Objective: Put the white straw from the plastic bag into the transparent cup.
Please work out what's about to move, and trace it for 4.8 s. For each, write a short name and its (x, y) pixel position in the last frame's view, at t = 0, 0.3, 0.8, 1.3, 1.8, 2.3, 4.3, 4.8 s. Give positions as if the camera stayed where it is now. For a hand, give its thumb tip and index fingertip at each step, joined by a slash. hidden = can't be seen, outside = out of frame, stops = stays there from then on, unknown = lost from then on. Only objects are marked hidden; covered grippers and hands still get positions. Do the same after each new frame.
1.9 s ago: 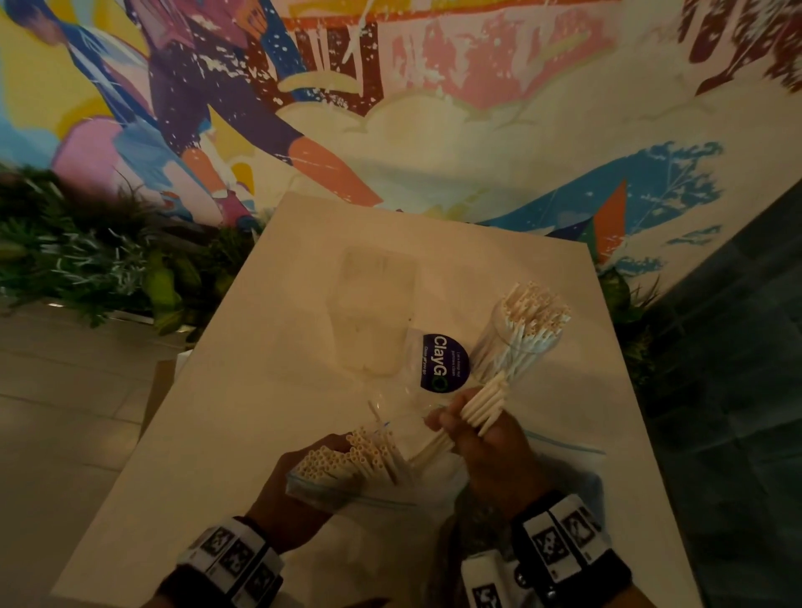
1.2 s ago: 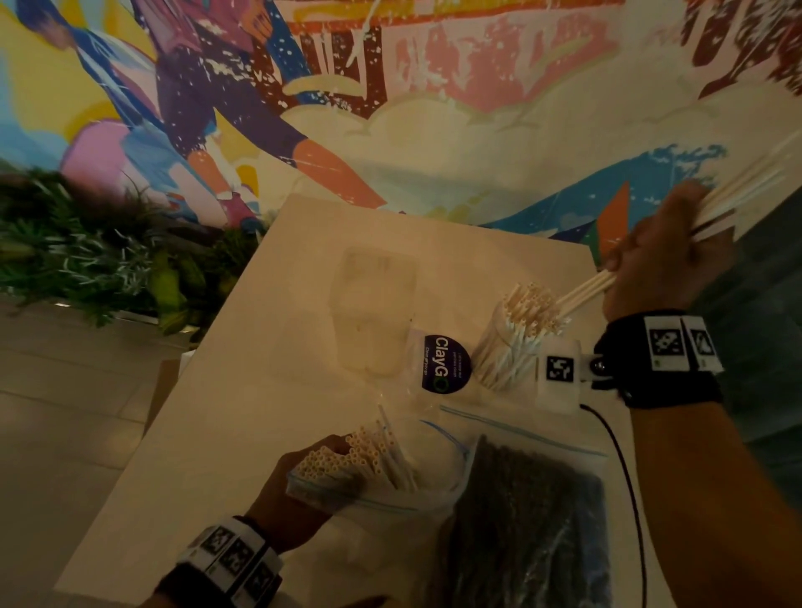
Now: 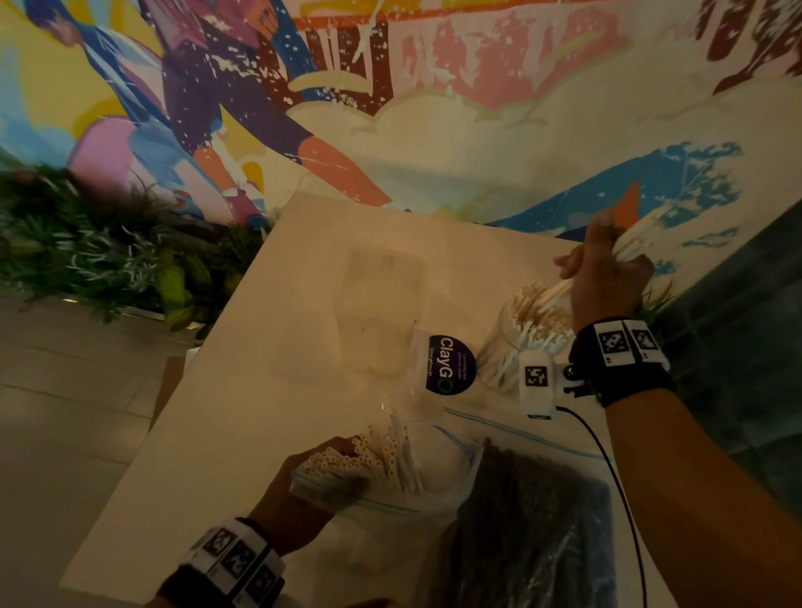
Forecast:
bunch of white straws: (608, 255) (572, 278) (547, 279) hidden hidden hidden hidden hidden
bunch of white straws: hidden hidden hidden hidden hidden hidden (450, 448) (474, 445)
left hand: (361, 504)/(363, 455) (359, 500)/(367, 450) (352, 485)/(361, 454) (379, 505)/(368, 460) (372, 487)/(374, 453) (367, 485)/(369, 451) unknown
right hand: (603, 211)/(585, 243) (566, 243)/(543, 285) (572, 238)/(560, 248) (562, 238)/(593, 225) (515, 287)/(527, 280) (505, 272)/(528, 253) (423, 447)/(420, 455) (452, 441)/(455, 443)

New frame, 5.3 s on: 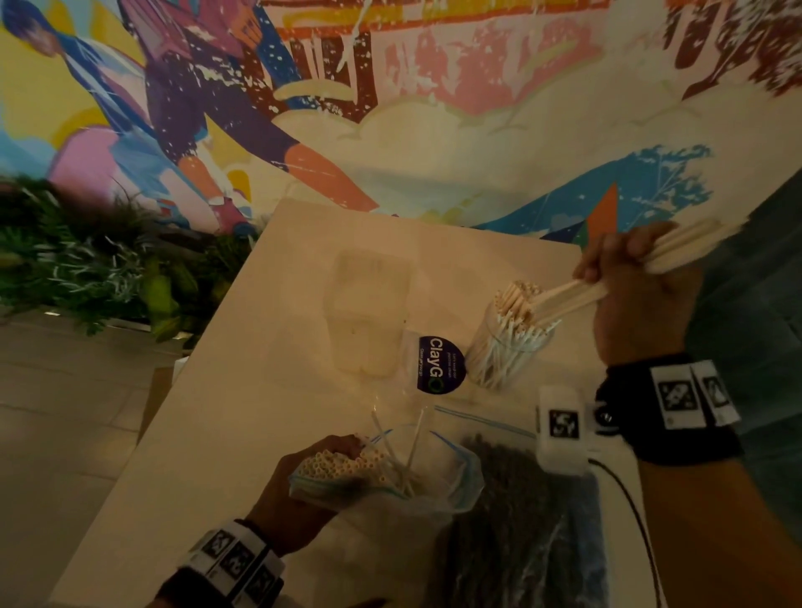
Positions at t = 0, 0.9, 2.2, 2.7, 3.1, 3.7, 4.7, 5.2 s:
bunch of white straws: (633, 267) (567, 278) hidden hidden hidden hidden hidden hidden
right hand: (591, 250)/(629, 250) (551, 264)/(546, 268) (508, 275)/(535, 253) (498, 286)/(521, 258) (416, 485)/(412, 439) (394, 506)/(376, 441) (422, 447)/(418, 449) (418, 460)/(410, 458)

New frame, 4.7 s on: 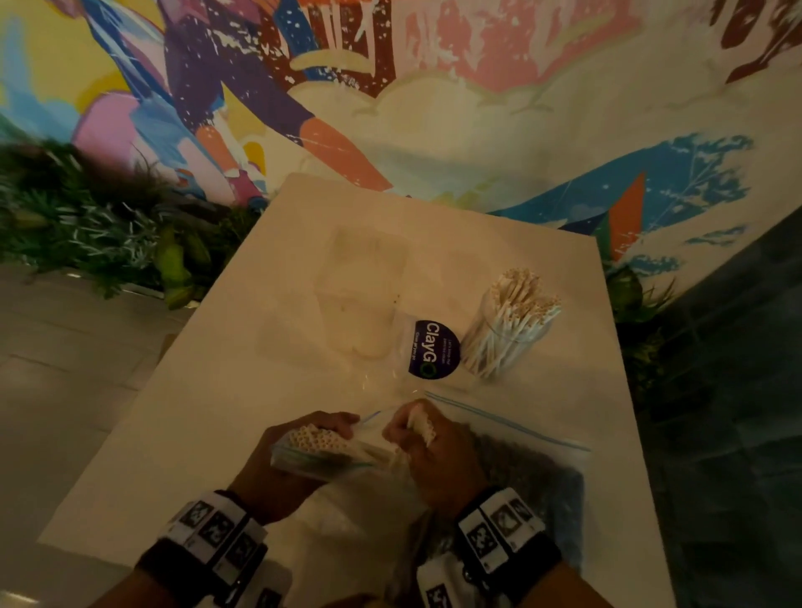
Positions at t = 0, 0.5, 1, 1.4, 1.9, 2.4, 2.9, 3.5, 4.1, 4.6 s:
clear zip bag of white straws: (355, 479) (352, 476) (355, 467) (365, 462) (364, 460) (363, 457) (365, 458) (363, 457) (364, 459) (353, 461)
bunch of white straws: (416, 432) (415, 436) (465, 385) (651, 229) (597, 226) (554, 266) (538, 277) hidden hidden hidden
left hand: (357, 462)/(354, 432) (353, 465)/(352, 429) (344, 458)/(351, 422) (350, 455)/(355, 432) (339, 454)/(352, 424) (346, 447)/(353, 420) (342, 454)/(350, 422) (344, 453)/(351, 423) (351, 456)/(357, 428) (352, 448)/(358, 427)
right hand: (398, 429)/(394, 430) (393, 441)/(387, 439) (438, 376)/(434, 386) (613, 214)/(612, 212) (578, 223)/(582, 213) (539, 257)/(547, 259) (570, 224)/(569, 232) (496, 278)/(518, 269) (434, 430)/(415, 398) (377, 453)/(364, 407)

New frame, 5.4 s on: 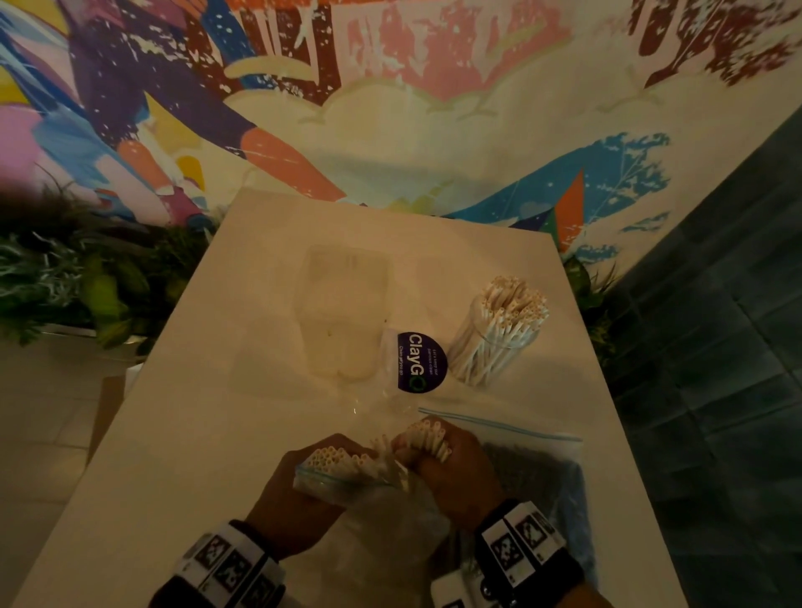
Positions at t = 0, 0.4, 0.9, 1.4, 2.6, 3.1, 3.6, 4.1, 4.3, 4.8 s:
bunch of white straws: (421, 443) (444, 458) (428, 474) (490, 434) (562, 256) (554, 265) (546, 268) (546, 276) (539, 289) hidden
left hand: (362, 479)/(364, 458) (355, 482)/(368, 458) (351, 517)/(361, 463) (364, 488)/(374, 462) (357, 499)/(367, 460) (368, 508)/(374, 461) (364, 497)/(365, 463) (361, 512)/(368, 470) (364, 507)/(369, 461) (365, 494)/(369, 460)
right hand: (398, 452)/(395, 453) (412, 477)/(422, 479) (397, 479)/(409, 503) (444, 453)/(476, 452) (528, 252)/(557, 247) (525, 274)/(540, 261) (517, 251)/(532, 278) (532, 238)/(538, 270) (515, 255)/(533, 272) (514, 262)/(553, 245)

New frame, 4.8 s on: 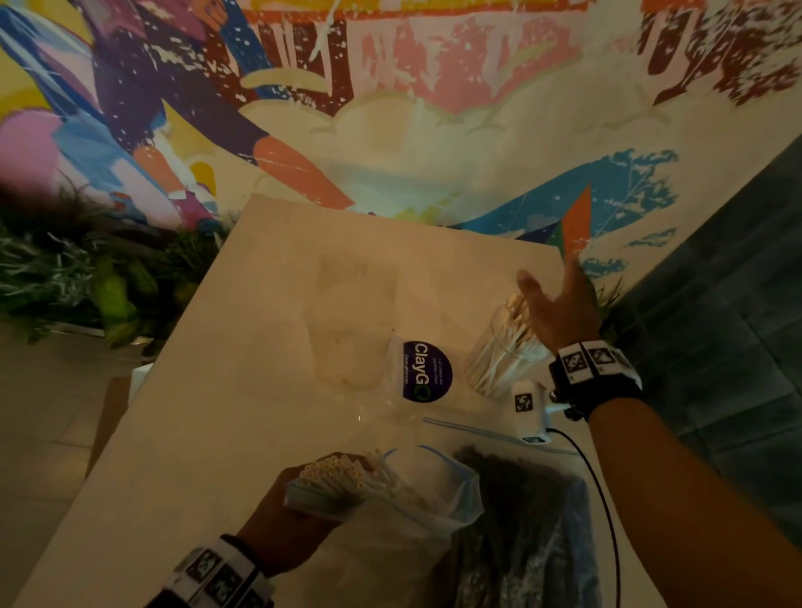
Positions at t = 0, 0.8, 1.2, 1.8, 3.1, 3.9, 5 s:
bunch of white straws: hidden hidden hidden (433, 461) (559, 378) (595, 273) hidden
left hand: (370, 502)/(375, 468) (379, 506)/(383, 470) (381, 558)/(377, 492) (376, 505)/(389, 473) (366, 505)/(364, 476) (371, 504)/(379, 467) (376, 513)/(384, 467)
right hand: (522, 274)/(561, 259) (435, 424)/(429, 390) (371, 484)/(372, 439) (407, 461)/(399, 456) (537, 387)/(579, 371) (559, 279)/(599, 262) (534, 257)/(543, 246)

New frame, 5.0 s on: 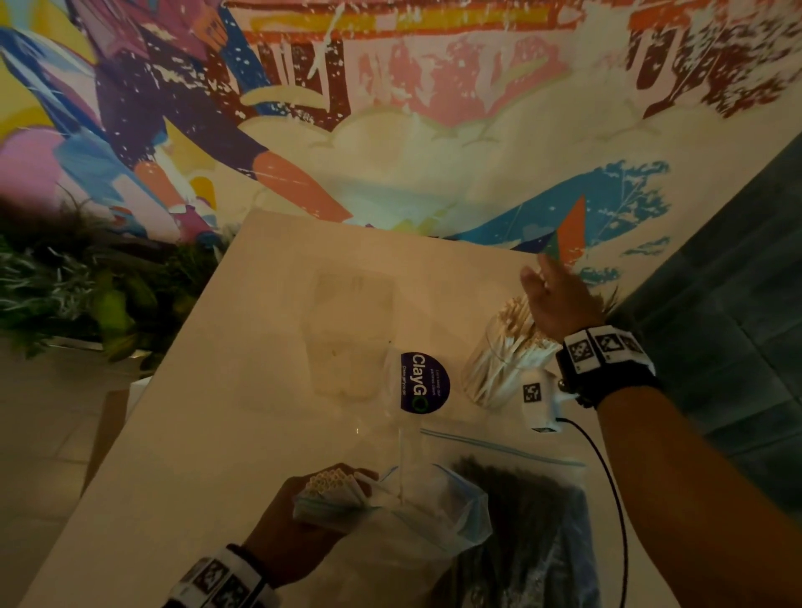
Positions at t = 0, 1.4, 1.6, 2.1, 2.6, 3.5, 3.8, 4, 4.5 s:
clear zip bag of white straws: (391, 518) (386, 520) (382, 522) (375, 529) (380, 532) (380, 530) (382, 529) (386, 530) (392, 529)
bunch of white straws: hidden hidden hidden hidden (410, 469) (445, 476) (452, 478) (459, 468) (602, 308)
left hand: (373, 527)/(381, 480) (366, 512)/(371, 486) (365, 507)/(376, 487) (361, 519)/(388, 506) (372, 512)/(388, 499) (369, 515)/(385, 494) (372, 529)/(380, 502) (373, 518)/(378, 508) (370, 523)/(378, 497)
right hand: (527, 270)/(536, 258) (475, 301)/(493, 279) (423, 430)/(412, 410) (379, 522)/(367, 480) (385, 484)/(396, 487) (433, 480)/(432, 482) (425, 497)/(431, 502) (433, 479)/(448, 475) (558, 304)/(592, 296)

